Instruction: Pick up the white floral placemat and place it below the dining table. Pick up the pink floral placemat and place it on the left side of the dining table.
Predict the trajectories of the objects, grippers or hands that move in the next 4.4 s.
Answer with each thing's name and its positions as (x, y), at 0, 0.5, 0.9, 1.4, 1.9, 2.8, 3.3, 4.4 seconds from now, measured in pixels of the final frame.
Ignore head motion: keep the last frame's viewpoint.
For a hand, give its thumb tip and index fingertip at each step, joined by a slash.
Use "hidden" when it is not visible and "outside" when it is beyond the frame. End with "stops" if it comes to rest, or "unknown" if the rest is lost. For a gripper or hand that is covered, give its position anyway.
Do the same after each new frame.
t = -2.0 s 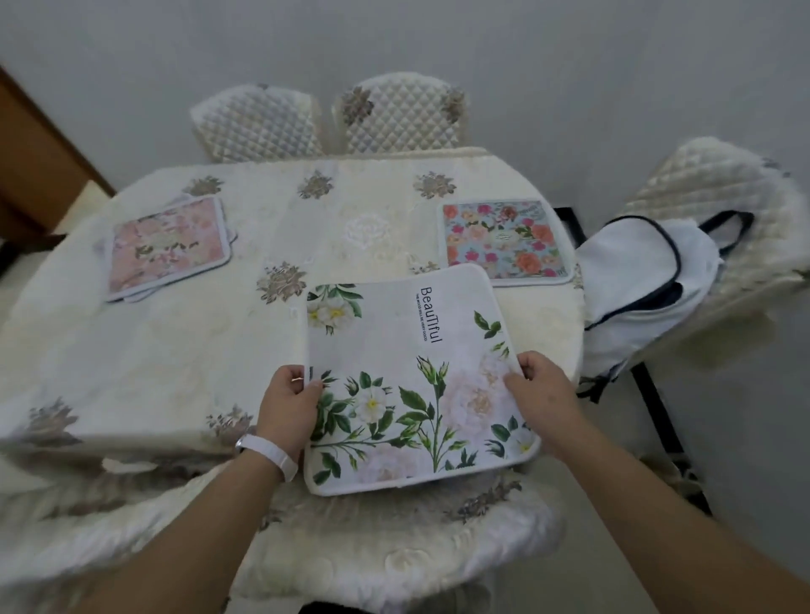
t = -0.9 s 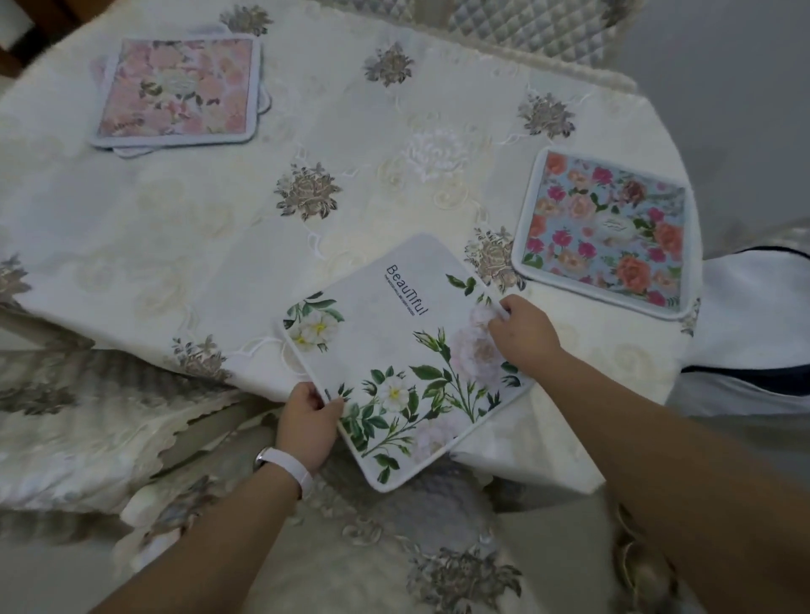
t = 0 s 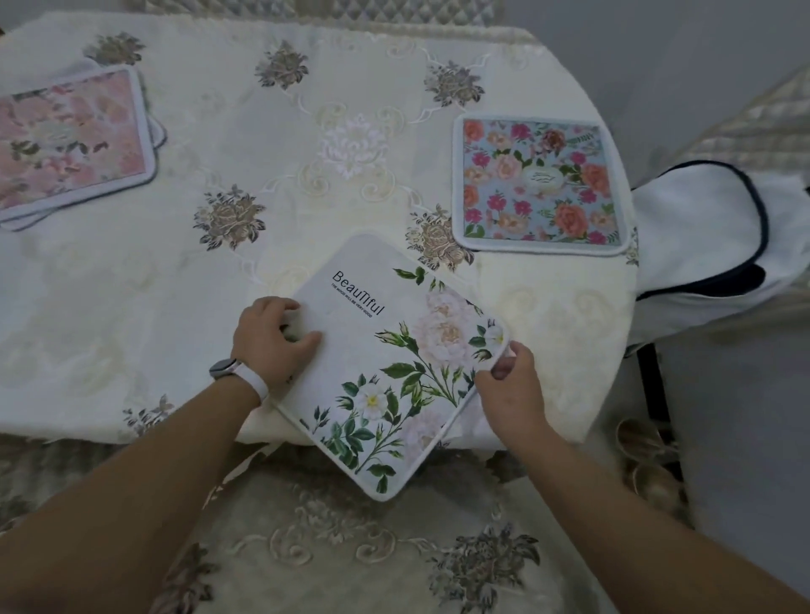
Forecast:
white floral placemat with 'Beautiful' text: (377, 362) (380, 371) (385, 365) (376, 343) (375, 341) (368, 344) (367, 346) (349, 457)
left hand: (320, 333)/(301, 314) (317, 317)/(288, 290) (313, 342)/(286, 314) (301, 349)/(274, 315) (314, 386)/(283, 340) (298, 435)/(274, 378) (301, 437)/(275, 384) outside
right hand: (480, 375)/(499, 347) (455, 414)/(478, 368) (471, 376)/(488, 334) (467, 336)/(476, 295) (460, 361)/(469, 322) (445, 439)/(463, 388) (441, 438)/(462, 384) (206, 592)/(206, 517)

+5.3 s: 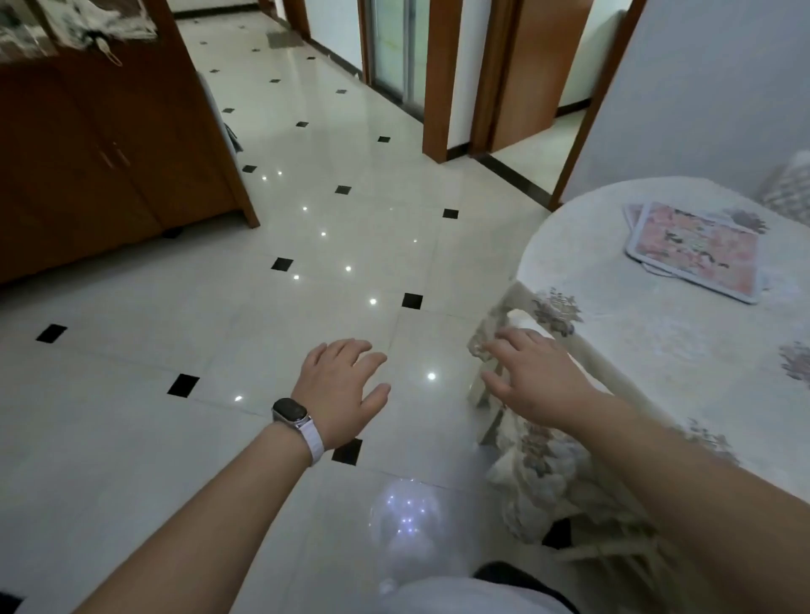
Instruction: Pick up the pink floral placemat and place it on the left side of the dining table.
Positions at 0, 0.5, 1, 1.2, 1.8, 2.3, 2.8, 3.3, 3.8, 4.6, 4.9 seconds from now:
left hand: (381, 386)/(376, 366) (340, 288)/(337, 282) (364, 169)/(363, 168) (381, 149)/(380, 150) (434, 88)/(440, 95) (519, 95)/(530, 95) (608, 121)/(616, 130) (671, 156)/(677, 174) (696, 189)/(705, 200) (716, 206)/(722, 210) (707, 212)/(721, 215)
right hand: (484, 371)/(484, 346) (410, 272)/(413, 257) (422, 180)/(427, 175) (437, 161)/(445, 158) (477, 107)/(491, 111) (555, 127)/(567, 135) (629, 168)/(639, 181) (661, 205)/(669, 220) (679, 221)/(675, 239) (689, 251)/(682, 274) (692, 261)/(693, 274)

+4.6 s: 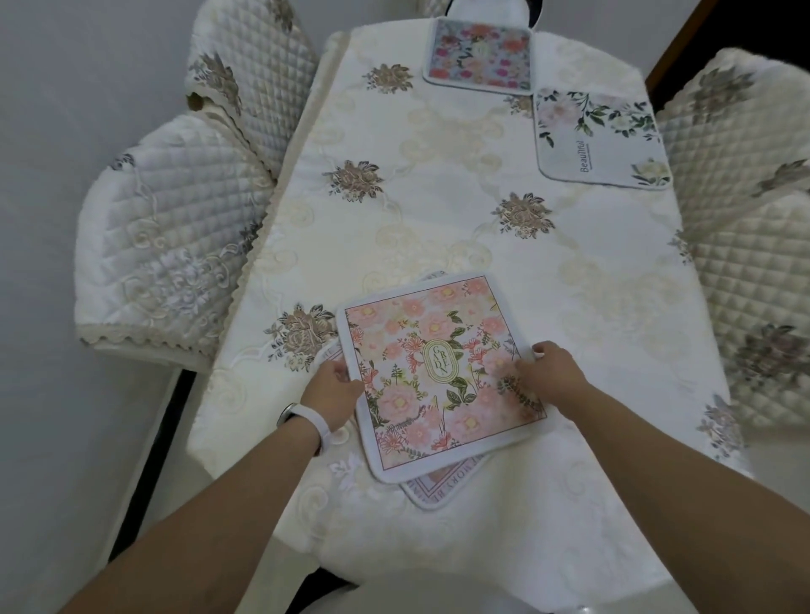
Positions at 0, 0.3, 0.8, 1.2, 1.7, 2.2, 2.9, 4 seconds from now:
pink floral placemat: (439, 368) (443, 368) (447, 370) (475, 382) (594, 445) outside outside outside
left hand: (360, 379)/(354, 369) (371, 386)/(368, 365) (367, 374)/(371, 368) (388, 367)/(394, 365) (504, 397)/(509, 396) (791, 546)/(805, 546) outside outside
right hand: (517, 359)/(532, 350) (525, 348)/(523, 341) (533, 359)/(529, 350) (577, 393)/(574, 383) (726, 506)/(722, 491) outside outside outside

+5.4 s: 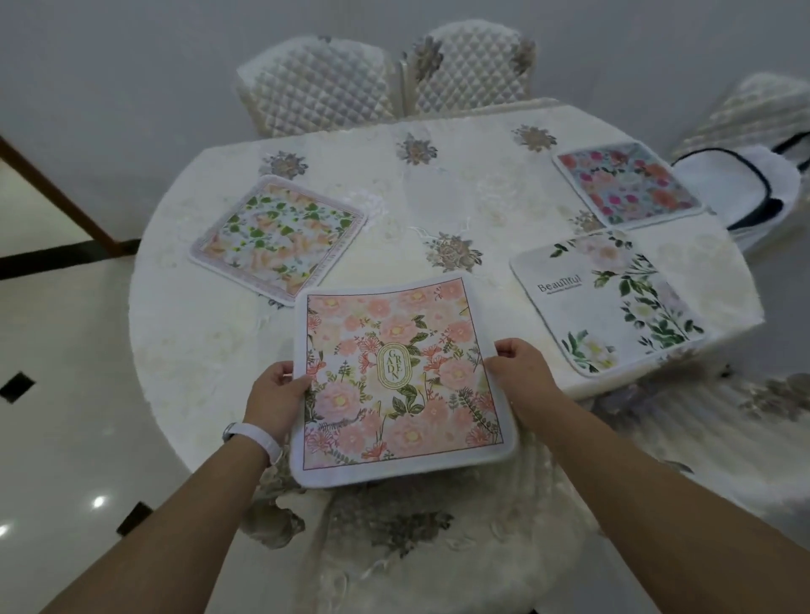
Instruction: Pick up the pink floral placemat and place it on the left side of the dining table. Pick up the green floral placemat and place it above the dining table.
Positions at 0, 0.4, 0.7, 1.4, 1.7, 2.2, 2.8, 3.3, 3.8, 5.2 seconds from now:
pink floral placemat: (397, 373) (398, 361) (396, 359) (394, 356) (393, 354) (393, 354) (393, 352) (377, 338) stops
left hand: (309, 376)/(310, 371) (319, 366)/(319, 363) (321, 369)/(322, 363) (346, 412)/(319, 391) (361, 445)/(324, 407) (359, 448)/(326, 407) (357, 449)/(328, 406) (333, 440)/(326, 404) (235, 554)/(217, 505) outside
right hand: (490, 359)/(484, 352) (474, 335)/(469, 330) (474, 335)/(470, 330) (471, 372)/(476, 351) (469, 407)/(472, 369) (470, 417)/(471, 372) (468, 414)/(472, 369) (455, 392)/(455, 368) (354, 455)/(344, 414) outside

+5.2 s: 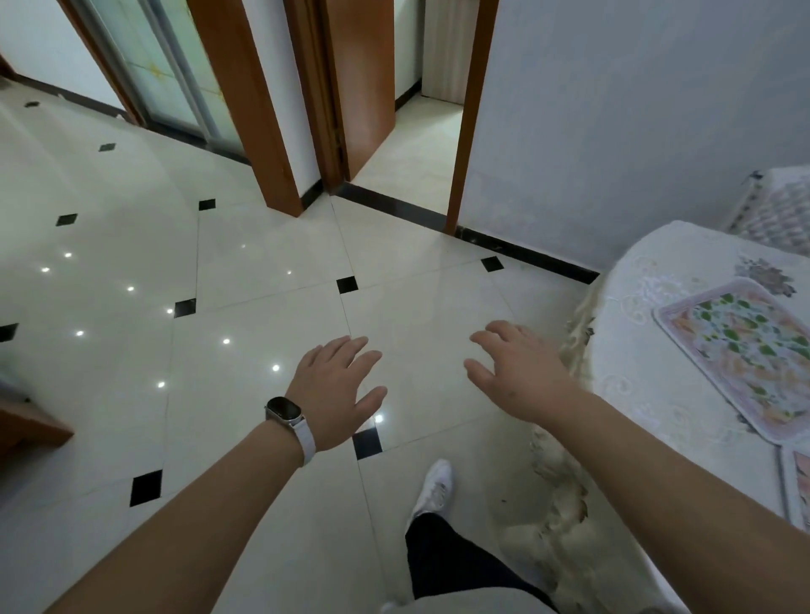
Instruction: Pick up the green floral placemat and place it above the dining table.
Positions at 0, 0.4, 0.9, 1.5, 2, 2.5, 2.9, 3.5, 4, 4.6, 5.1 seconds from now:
green floral placemat: (747, 353) (747, 353) (747, 353) (747, 353) (747, 353) (747, 353) (747, 353) (747, 353) (751, 350) (746, 354) (761, 340)
left hand: (379, 386)/(375, 356) (433, 261)/(424, 248) (487, 190)/(485, 186) (528, 125)/(536, 126) (625, 137)/(636, 139) (741, 169)/(755, 178) (782, 217)/(796, 240) (799, 271)/outside (802, 307)/outside (806, 314)/(809, 316) outside
right hand: (469, 359)/(472, 334) (502, 257)/(506, 248) (546, 208)/(554, 207) (579, 139)/(593, 142) (674, 165)/(684, 176) (767, 210)/(779, 228) (762, 260)/(770, 283) (728, 283)/(722, 306) (729, 320)/(714, 347) (720, 348)/(714, 361) (728, 338)/(737, 345)

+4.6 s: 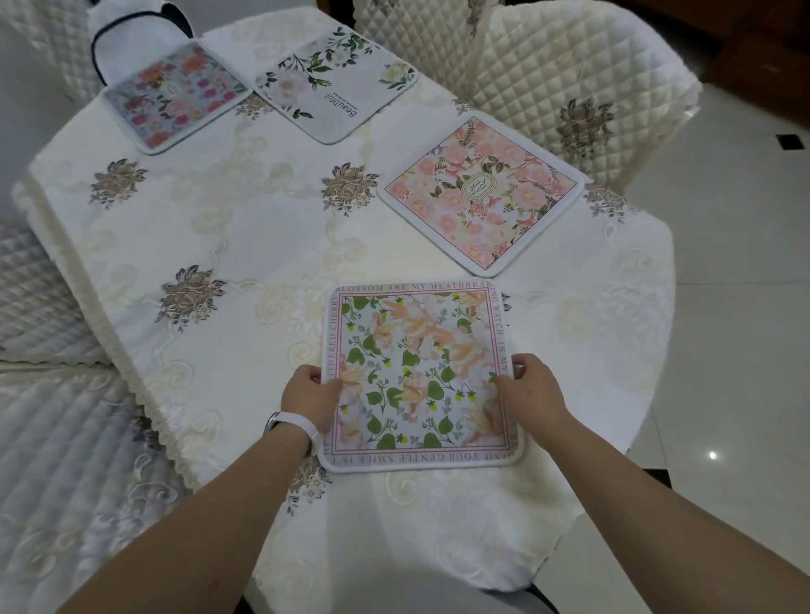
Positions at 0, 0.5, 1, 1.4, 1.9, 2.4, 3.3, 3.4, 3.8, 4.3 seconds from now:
green floral placemat: (416, 371) (412, 373) (330, 386) (82, 459) outside outside (86, 313) (116, 320) (190, 362) (233, 397)
left hand: (336, 380)/(330, 378) (330, 379)/(324, 379) (222, 420)/(216, 420) outside outside outside outside outside (108, 299)/(104, 296) (171, 335)/(181, 328)
right hand: (497, 375)/(503, 367) (505, 376)/(497, 366) (429, 380)/(422, 372) (201, 445)/(190, 431) outside outside (125, 359)/(116, 348) (148, 374)/(141, 362) (186, 446)/(195, 432) (227, 470)/(238, 461)

